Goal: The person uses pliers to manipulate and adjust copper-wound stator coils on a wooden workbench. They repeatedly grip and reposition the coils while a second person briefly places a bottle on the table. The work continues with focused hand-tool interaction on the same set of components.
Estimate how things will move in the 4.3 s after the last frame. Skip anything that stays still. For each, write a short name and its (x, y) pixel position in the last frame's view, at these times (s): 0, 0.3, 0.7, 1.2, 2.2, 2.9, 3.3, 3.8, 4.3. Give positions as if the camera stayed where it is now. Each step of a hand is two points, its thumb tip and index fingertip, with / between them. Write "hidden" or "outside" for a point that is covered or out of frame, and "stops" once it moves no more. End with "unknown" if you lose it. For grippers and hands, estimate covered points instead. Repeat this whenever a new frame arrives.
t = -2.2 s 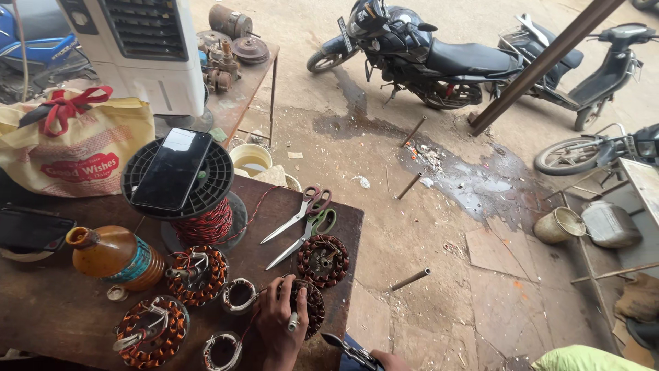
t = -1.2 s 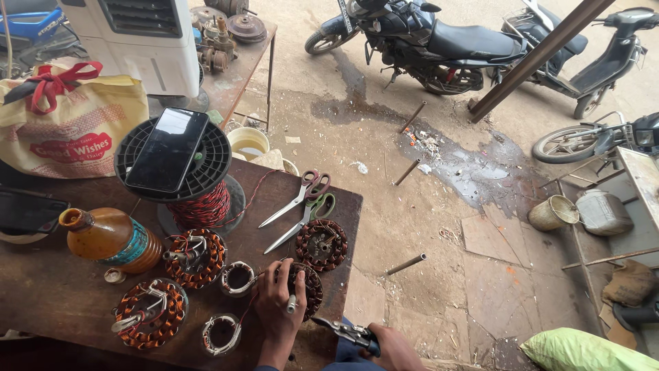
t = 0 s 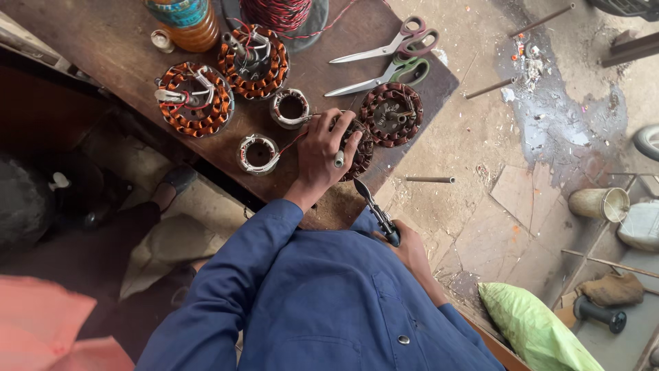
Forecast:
dark brown copper-wound stator with shaft: (345, 149) (348, 143) (347, 144) (353, 145) (354, 145) (357, 147) (356, 146) (357, 147) (365, 152)
left hand: (359, 131)/(351, 113) (361, 129)/(354, 110) (361, 131)/(354, 111) (368, 131)/(361, 111) (372, 135)/(365, 114) (372, 137)/(365, 116) (373, 136)/(364, 116) (372, 135)/(364, 116) (381, 144)/(376, 122)
right hand: (373, 234)/(388, 235) (381, 230)/(388, 240) (381, 235)/(392, 239) (377, 232)/(389, 225) (381, 240)/(386, 233) (375, 223)/(393, 220) (390, 238)/(395, 245) (378, 227)/(398, 229) (373, 225)/(386, 225)

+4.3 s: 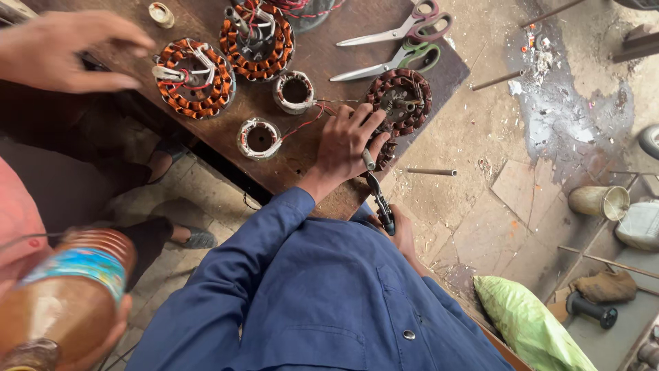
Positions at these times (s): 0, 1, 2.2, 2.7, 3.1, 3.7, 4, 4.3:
black metal cutting pliers: (381, 203) (390, 213) (398, 204) (405, 203) (414, 196) (411, 198) (405, 202) (403, 204)
left hand: (385, 136)/(380, 112) (377, 124)/(361, 112) (376, 117)/(369, 104) (385, 127)/(365, 109) (381, 126)/(364, 107) (386, 131)/(372, 109) stops
right hand: (370, 217)/(382, 217) (378, 223)/(391, 220) (384, 221)/(405, 220) (408, 236)/(405, 235) (416, 230)/(428, 227) (412, 230)/(423, 227) (413, 233)/(407, 226) (403, 238)/(407, 228)

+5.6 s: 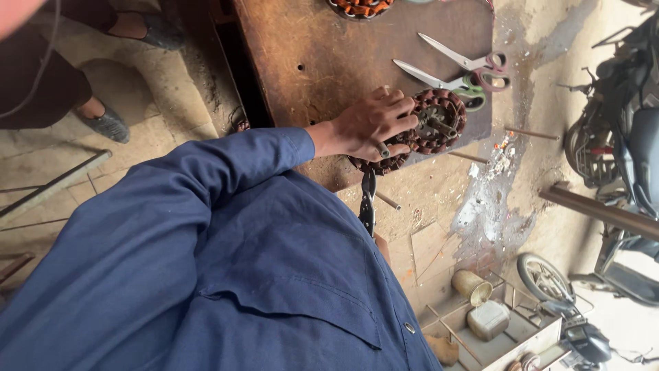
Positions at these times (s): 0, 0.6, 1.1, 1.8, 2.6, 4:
black metal cutting pliers: (368, 204) (366, 204) (359, 184) (357, 181) stops
dark brown copper-wound stator with shaft: (381, 146) (376, 151) (364, 113) (361, 98) stops
left hand: (405, 151)/(410, 121) (399, 151)/(400, 136) (385, 103)/(387, 84) (386, 82)/(386, 72) (382, 82)/(383, 65) (386, 94)/(391, 56)
right hand: (359, 234)/(360, 231) (357, 223)/(360, 223) (345, 210)/(353, 216) (345, 195)/(351, 203) (345, 199)/(345, 206) (341, 195)/(347, 208)

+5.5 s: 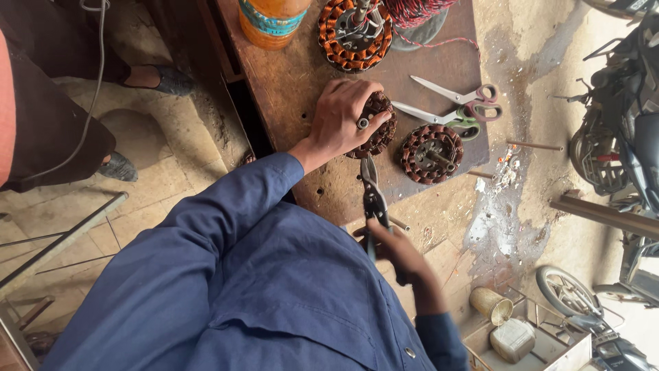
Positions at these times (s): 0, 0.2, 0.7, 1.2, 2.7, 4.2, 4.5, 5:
left hand: (389, 110)/(378, 92) (389, 112)/(378, 94) (392, 118)/(384, 94) (390, 127)/(386, 97) (389, 118)/(381, 90) (388, 118)/(380, 91) (389, 121)/(382, 96) (391, 130)/(388, 101)
right hand: (368, 222)/(363, 234) (370, 227)/(367, 235) (356, 226)/(368, 235) (352, 234)/(361, 231) (353, 233)/(366, 233) (356, 235)/(356, 241) stops

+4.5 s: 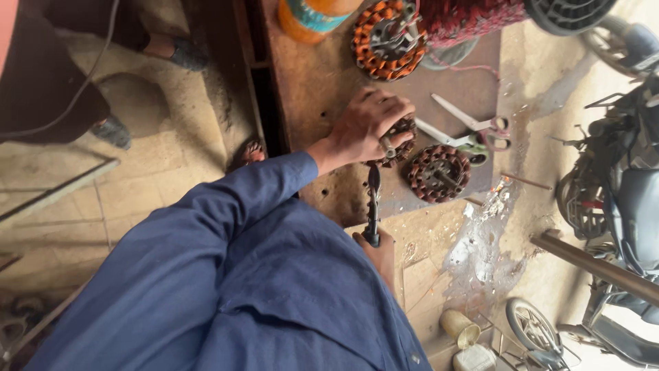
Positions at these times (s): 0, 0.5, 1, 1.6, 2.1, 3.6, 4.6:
black metal cutting pliers: (373, 207) (369, 209) (374, 215) (374, 218) (376, 222) (391, 217) (364, 208)
right hand: (356, 234)/(363, 242) (358, 238)/(362, 244) (353, 243)/(357, 245) (357, 244)/(364, 247) (359, 248)/(367, 252) (374, 241)/(381, 247) (347, 218)/(352, 227)

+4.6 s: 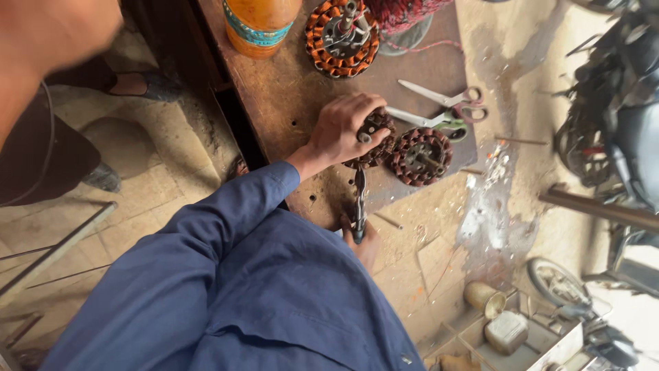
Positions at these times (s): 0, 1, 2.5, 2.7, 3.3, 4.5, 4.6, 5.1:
black metal cutting pliers: (359, 206) (374, 210) (370, 208) (375, 233) (374, 223) (375, 207) (376, 206) (375, 212)
right hand: (345, 219)/(352, 227) (358, 232)/(372, 241) (352, 230)/(367, 240) (349, 240)/(369, 241) (351, 234)/(369, 233) (375, 231)/(363, 240) (373, 230)/(368, 239) (370, 231)/(368, 244)

